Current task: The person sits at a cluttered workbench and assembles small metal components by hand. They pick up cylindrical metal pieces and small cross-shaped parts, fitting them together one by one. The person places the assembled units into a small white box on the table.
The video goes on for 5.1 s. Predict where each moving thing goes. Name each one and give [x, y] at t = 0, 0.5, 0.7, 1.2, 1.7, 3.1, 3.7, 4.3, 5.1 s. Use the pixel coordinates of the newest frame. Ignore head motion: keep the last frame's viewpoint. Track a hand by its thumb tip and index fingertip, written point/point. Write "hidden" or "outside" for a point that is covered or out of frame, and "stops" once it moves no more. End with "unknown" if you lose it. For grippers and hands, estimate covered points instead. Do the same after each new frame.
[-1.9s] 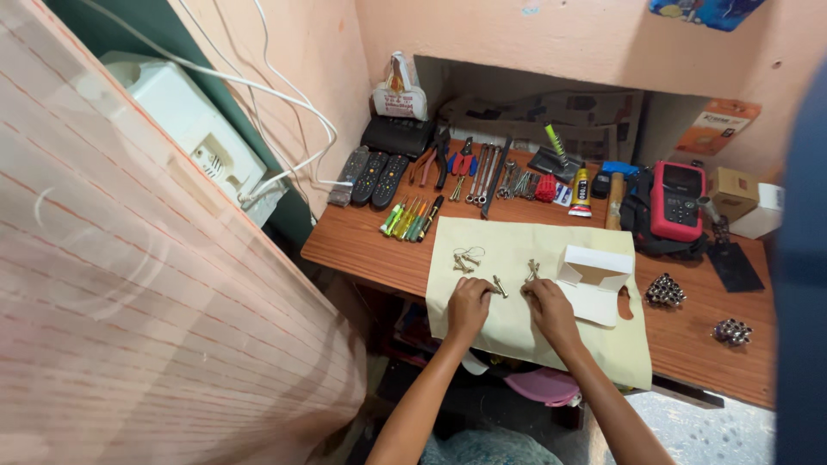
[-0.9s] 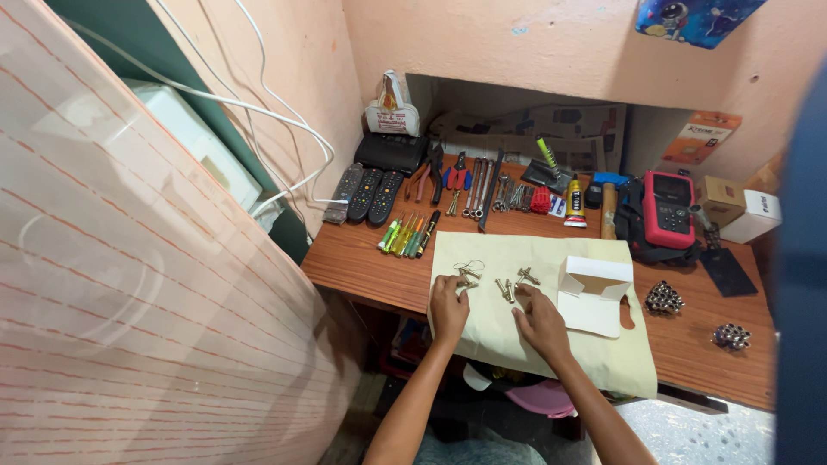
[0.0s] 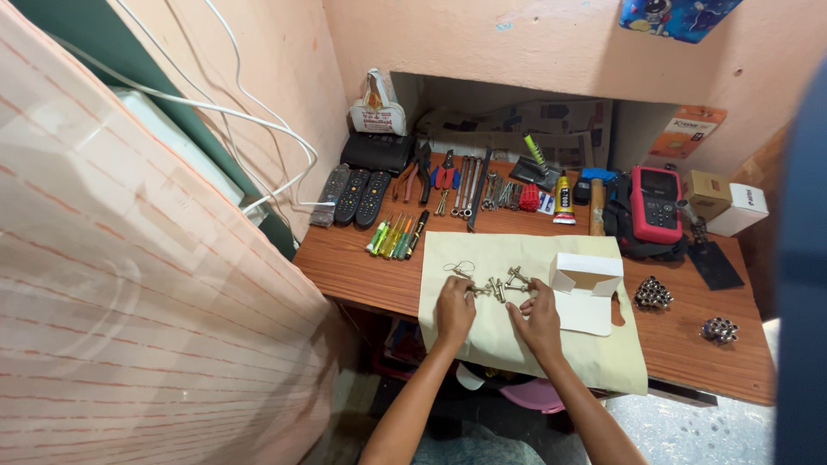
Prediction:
metal bolt: hidden hidden hidden hidden [521, 280] [504, 258] [496, 246] [484, 238] [472, 237]
left hand: [470, 294]/[471, 282] [494, 295]/[496, 282] [495, 296]/[496, 282] [505, 281]/[510, 269] [512, 279]/[511, 279] [497, 256]/[498, 256] [490, 240]/[490, 240] [479, 232]/[478, 231] [467, 235]/[467, 234]
right hand: [508, 304]/[533, 280] [514, 313]/[524, 291] [522, 311]/[537, 289] [561, 302]/[565, 289] [552, 296]/[549, 286] [523, 263]/[518, 251] [511, 240]/[504, 245] [494, 230]/[485, 244] [485, 237]/[483, 238]

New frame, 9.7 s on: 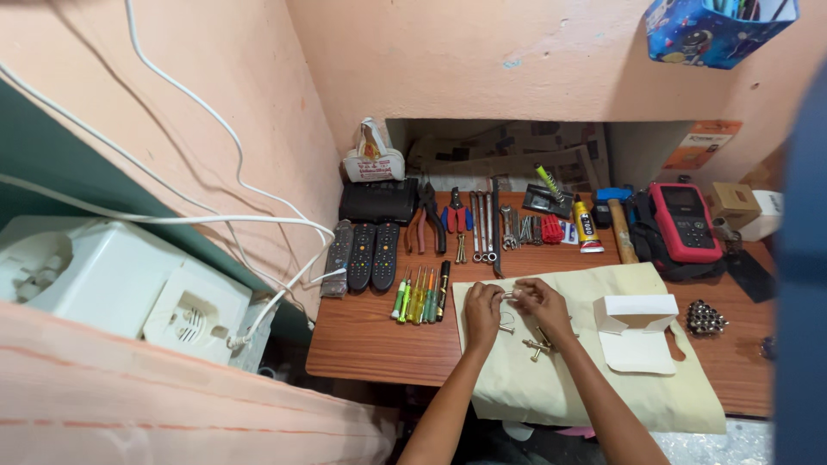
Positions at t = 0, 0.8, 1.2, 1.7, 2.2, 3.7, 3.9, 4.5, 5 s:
metal bolt: hidden hidden hidden hidden hidden [519, 324] [516, 317] [522, 301] [522, 297]
left hand: [501, 294]/[500, 292] [505, 296]/[505, 295] [505, 297]/[506, 294] [505, 295]/[504, 294] [505, 293]/[504, 292] [518, 326]/[515, 321] [519, 322]/[515, 314] [522, 309]/[523, 298] [518, 301]/[517, 296]
right hand: [519, 295]/[519, 284] [526, 292]/[523, 288] [525, 296]/[524, 288] [522, 294]/[519, 290] [522, 294]/[522, 284] [529, 315]/[525, 309] [521, 314]/[518, 314] [528, 300]/[523, 305] [529, 293]/[526, 294]

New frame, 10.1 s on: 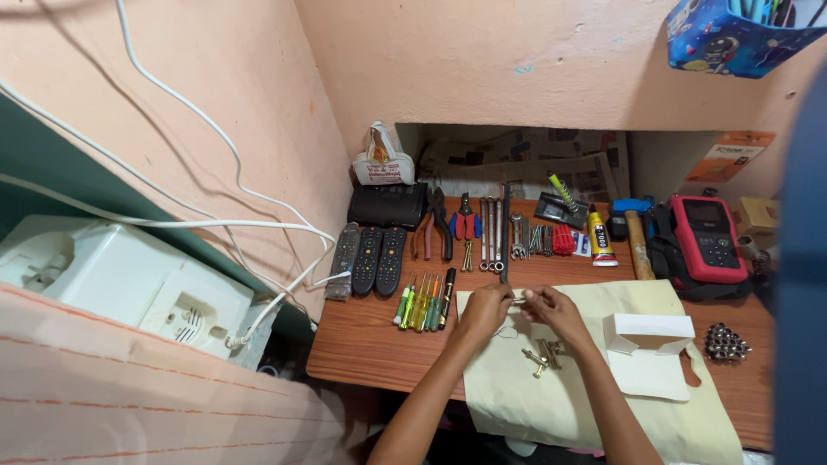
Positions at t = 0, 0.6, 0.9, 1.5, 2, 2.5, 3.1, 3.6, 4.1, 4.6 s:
metal bolt: hidden hidden hidden [532, 355] [531, 357] [528, 329] [529, 322] [533, 311] [528, 303] [527, 304]
left hand: [509, 300]/[512, 297] [511, 302]/[513, 300] [509, 304]/[509, 302] [506, 313]/[503, 306] [532, 361]/[534, 355] [525, 329]/[525, 325] [528, 327]/[526, 321] [528, 317]/[526, 317] [523, 309]/[525, 308] [521, 308]/[522, 307]
right hand: [527, 298]/[525, 294] [529, 308]/[527, 291] [536, 299]/[532, 295] [535, 312]/[536, 297] [564, 342]/[557, 332] [541, 334]/[533, 323] [543, 333]/[544, 311] [555, 315]/[554, 298] [553, 301]/[552, 282] [548, 303]/[548, 282]

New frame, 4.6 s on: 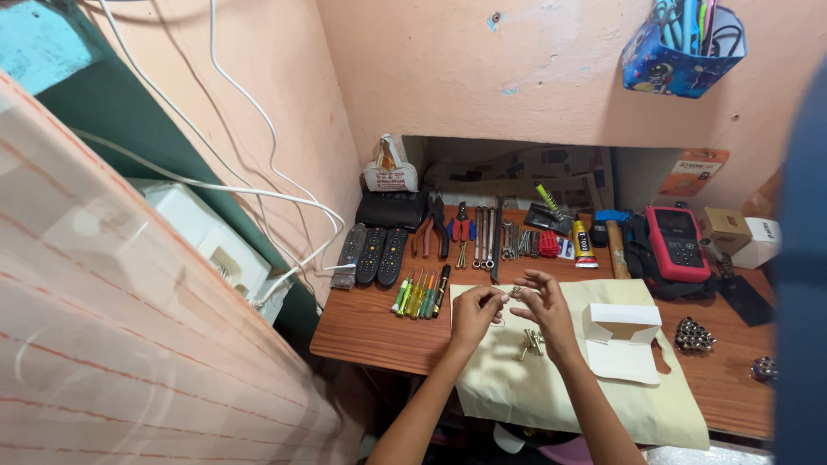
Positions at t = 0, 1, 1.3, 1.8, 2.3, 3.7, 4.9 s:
right hand: [528, 290]/[529, 274] [528, 289]/[522, 288] [523, 301]/[519, 295] [519, 297]/[516, 298] [515, 305]/[514, 287] [521, 295]/[518, 289] [525, 297]/[521, 288]

